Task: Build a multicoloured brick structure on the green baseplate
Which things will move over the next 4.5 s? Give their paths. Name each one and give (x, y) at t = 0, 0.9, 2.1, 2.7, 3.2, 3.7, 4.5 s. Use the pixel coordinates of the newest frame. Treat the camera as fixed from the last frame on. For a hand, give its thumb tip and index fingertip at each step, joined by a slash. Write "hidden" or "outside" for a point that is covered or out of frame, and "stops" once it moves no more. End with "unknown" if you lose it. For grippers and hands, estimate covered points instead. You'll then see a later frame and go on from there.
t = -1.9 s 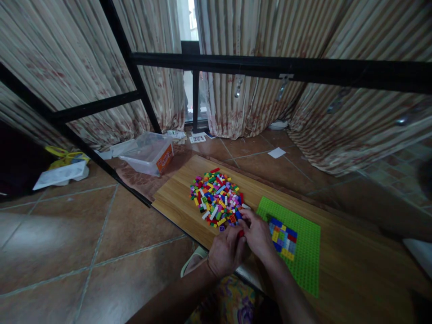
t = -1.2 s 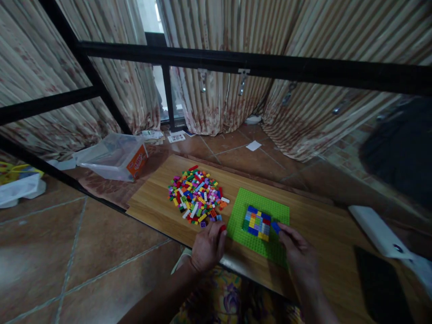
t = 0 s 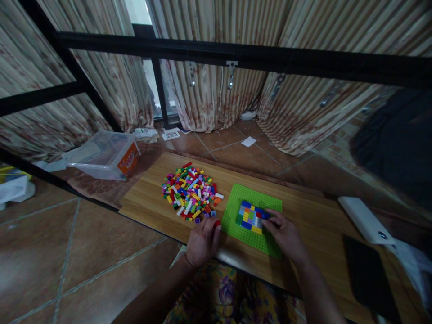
small red brick: (219, 228) (214, 221) (226, 219) (214, 206) stops
blue brick: (263, 215) (221, 216) (217, 223) (214, 223) (215, 223) (216, 223) hidden
small orange brick: (216, 202) (216, 202) (216, 202) (216, 202) (217, 202) (218, 206) (221, 214)
left hand: (218, 228)/(221, 223) (216, 227)/(215, 216) (212, 229)/(216, 225) (222, 240)/(221, 244) (221, 238)/(221, 241) (221, 239)/(221, 241) (222, 235)/(224, 232)
right hand: (264, 220)/(264, 211) (222, 223)/(217, 210) (226, 225)/(223, 216) (224, 211)/(218, 203) (221, 205)/(216, 198) (220, 206)/(216, 204) (221, 218)/(219, 211)

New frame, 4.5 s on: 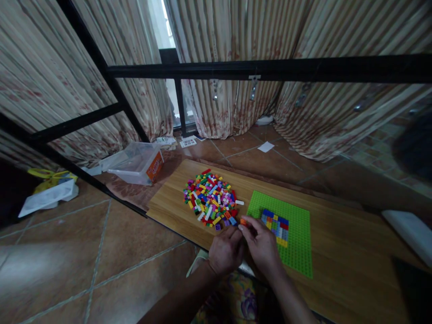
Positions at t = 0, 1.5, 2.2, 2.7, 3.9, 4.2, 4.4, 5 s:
small orange brick: (243, 221) (246, 231) (291, 221) (287, 221) (286, 221) (285, 222) (286, 220) (288, 218)
left hand: (244, 243)/(246, 240) (237, 237)/(242, 237) (238, 238)/(243, 237) (238, 238)/(243, 238) (240, 240)/(244, 239) stops
right hand: (243, 226)/(241, 218) (250, 237)/(246, 229) (291, 224)/(289, 219) (286, 223)/(284, 221) (290, 219)/(287, 216) (286, 218)/(284, 221) (286, 218)/(285, 221) (284, 221)/(284, 217)

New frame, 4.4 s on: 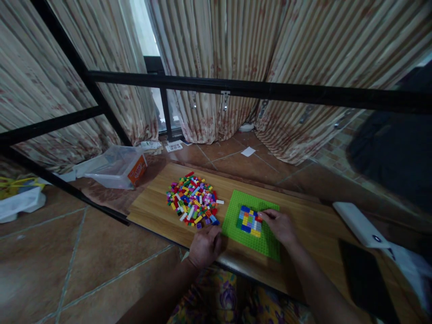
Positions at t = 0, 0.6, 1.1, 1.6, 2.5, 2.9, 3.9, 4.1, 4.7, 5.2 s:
dark green brick: hidden hidden hidden hidden hidden (185, 180) (227, 211) (227, 215) (212, 227) (200, 220)
small yellow brick: hidden hidden hidden hidden hidden hidden (231, 212) (231, 216) (216, 228) (206, 212)
left hand: (218, 236)/(222, 237) (217, 238)/(222, 237) (218, 242)/(223, 240) (220, 245)/(222, 245) (188, 192)/(190, 187) (185, 184)/(186, 183) (228, 215)/(225, 213) (228, 220)/(225, 217) (211, 229)/(213, 226) (203, 224)/(202, 223)
right hand: (259, 214)/(259, 217) (258, 216)/(259, 213) (262, 219)/(261, 215) (261, 222)/(264, 215) (260, 222)/(264, 217) (270, 221)/(268, 214) (270, 220)/(264, 215) (258, 221)/(254, 217) (216, 229)/(213, 233) (207, 212)/(206, 210)

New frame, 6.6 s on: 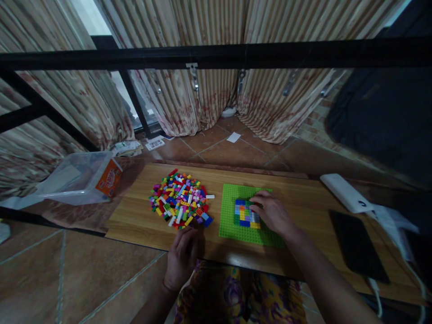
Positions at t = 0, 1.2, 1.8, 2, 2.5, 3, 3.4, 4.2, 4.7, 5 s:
left hand: (195, 241)/(198, 233) (244, 196)/(246, 200) (244, 199)/(247, 203) (244, 199)/(247, 204) (244, 200)/(247, 204) (244, 201)/(248, 198) (258, 219)/(256, 204) (264, 233)/(255, 204) stops
right hand: (251, 205)/(248, 205) (256, 199)/(254, 201) (255, 203)/(252, 201) (256, 204)/(252, 201) (255, 204)/(251, 202) (263, 201)/(255, 199) (264, 203)/(257, 200) (259, 205)/(254, 203) stops

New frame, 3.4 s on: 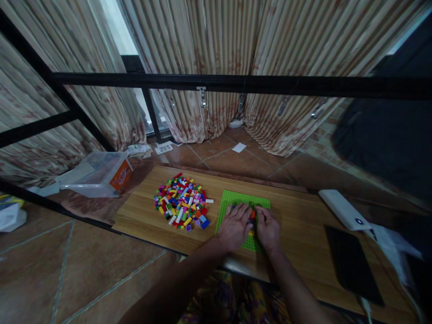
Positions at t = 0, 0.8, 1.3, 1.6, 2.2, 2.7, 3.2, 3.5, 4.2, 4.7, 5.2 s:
left hand: (252, 226)/(252, 211) (257, 239)/(251, 211) (258, 240)/(249, 213) (258, 240)/(248, 213) (252, 241)/(247, 213) (250, 240)/(244, 211) (252, 240)/(245, 212) (252, 239)/(245, 211) (254, 239)/(245, 212) (253, 240)/(245, 212) (257, 241)/(245, 212)
right hand: (260, 210)/(254, 208) (254, 213)/(251, 211) stops

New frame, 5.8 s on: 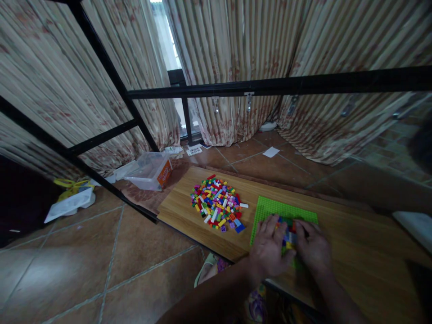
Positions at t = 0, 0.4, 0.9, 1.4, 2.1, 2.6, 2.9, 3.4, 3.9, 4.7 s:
long white brick: (215, 214) (215, 214) (211, 214) (212, 205) (213, 213) (210, 211) (211, 209) (212, 197) (227, 205) (278, 230)
left hand: (292, 253)/(284, 224) (213, 220)/(211, 217) (209, 218)/(209, 216) (213, 211)/(209, 209) (214, 215)/(213, 209) (216, 211)/(212, 213) (214, 207)/(212, 210) (212, 198)/(215, 197) (228, 207)/(229, 206) (275, 231)/(280, 231)

